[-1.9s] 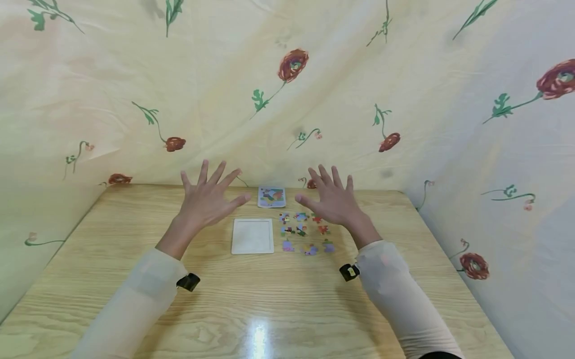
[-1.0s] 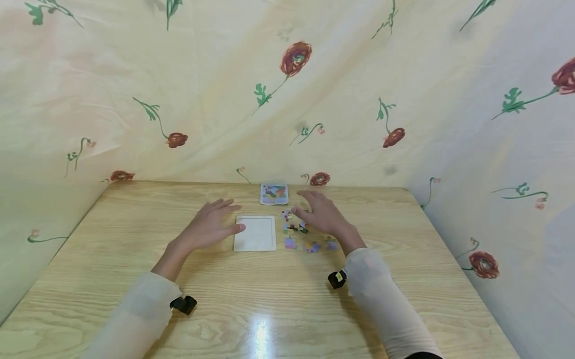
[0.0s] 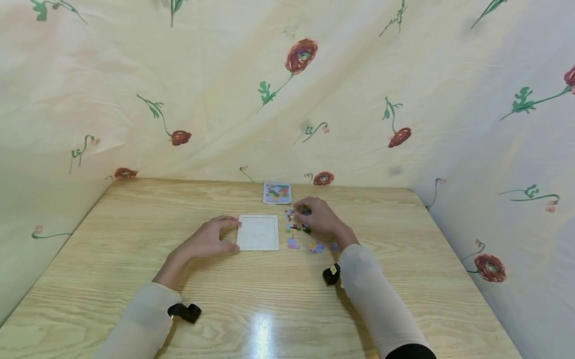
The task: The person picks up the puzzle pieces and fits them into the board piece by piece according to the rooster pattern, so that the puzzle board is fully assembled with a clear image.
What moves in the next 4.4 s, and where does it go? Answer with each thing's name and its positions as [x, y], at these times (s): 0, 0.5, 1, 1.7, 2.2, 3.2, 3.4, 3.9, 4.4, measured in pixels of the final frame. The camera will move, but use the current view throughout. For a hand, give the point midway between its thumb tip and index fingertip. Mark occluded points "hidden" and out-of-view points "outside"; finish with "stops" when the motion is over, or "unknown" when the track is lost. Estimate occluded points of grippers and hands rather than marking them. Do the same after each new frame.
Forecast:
puzzle corner piece with rooster head: [289, 213] [289, 214] [290, 213] [279, 214] [259, 221] [244, 225] stops
right hand: [303, 212] [302, 214] [302, 214] [291, 215] [273, 221] [259, 224] [259, 224] [259, 224] [267, 220]

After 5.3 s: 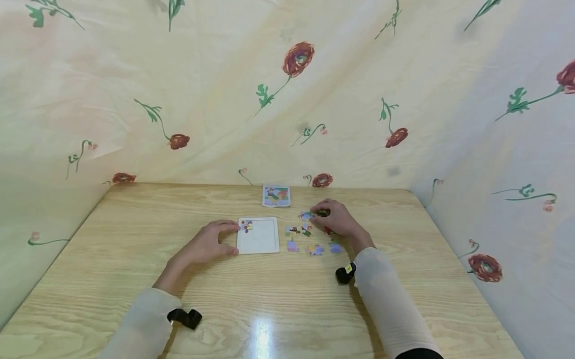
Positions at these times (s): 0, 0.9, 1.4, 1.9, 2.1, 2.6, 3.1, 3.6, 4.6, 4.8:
light blue puzzle edge piece: [306, 216] [306, 216] [296, 214] [278, 215] [269, 217] [256, 223] stops
right hand: [320, 216] [319, 217] [309, 214] [290, 216] [282, 218] [269, 224] stops

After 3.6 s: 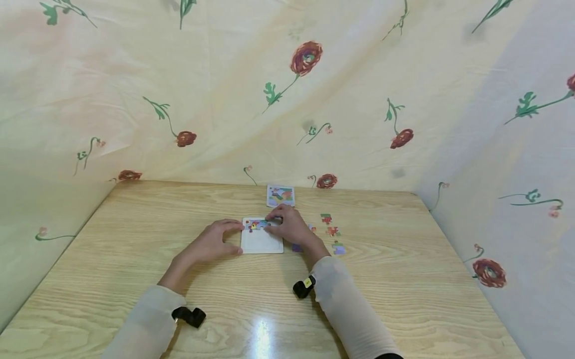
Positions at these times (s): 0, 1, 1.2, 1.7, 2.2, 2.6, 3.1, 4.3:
right hand: [274, 226] [275, 225] [274, 224] [275, 223] [303, 208] [329, 206] [339, 209] [337, 216]

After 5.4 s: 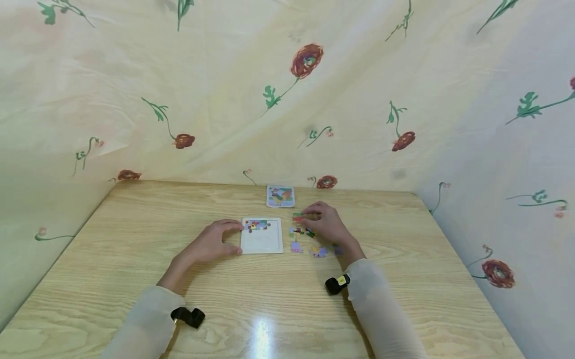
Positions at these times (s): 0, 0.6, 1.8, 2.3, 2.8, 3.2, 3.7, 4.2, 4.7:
green and red puzzle corner piece: [298, 217] [276, 223] [272, 225] stops
right hand: [310, 218] [288, 222] [284, 225] [282, 224] [281, 226] [281, 226] [289, 222] [307, 229] [307, 233]

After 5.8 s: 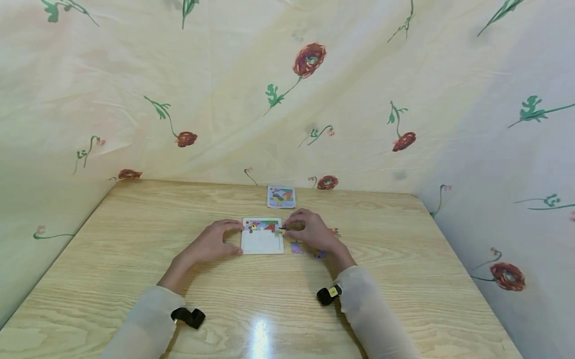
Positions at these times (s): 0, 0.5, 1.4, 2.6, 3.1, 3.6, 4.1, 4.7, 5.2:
puzzle edge piece with rooster chest: [281, 231] [259, 234] [252, 234] stops
right hand: [293, 232] [272, 234] [264, 235] [261, 234] [261, 235] [263, 232] [301, 226] [328, 229] [325, 233]

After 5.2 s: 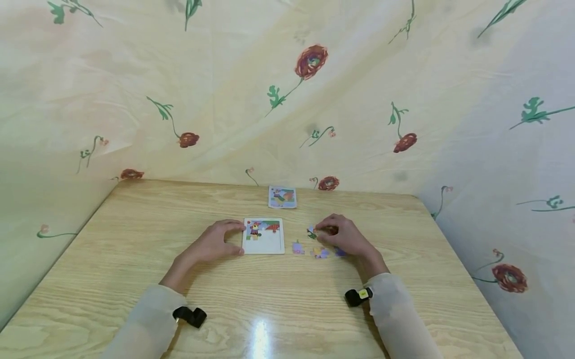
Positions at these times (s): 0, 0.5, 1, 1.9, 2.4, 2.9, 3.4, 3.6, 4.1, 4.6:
puzzle piece with green rooster wing: [312, 232] [312, 232] [300, 230] [266, 233] [261, 235] stops
right hand: [325, 233] [325, 233] [313, 232] [280, 235] [276, 236] [275, 237] [275, 237] [274, 235] stops

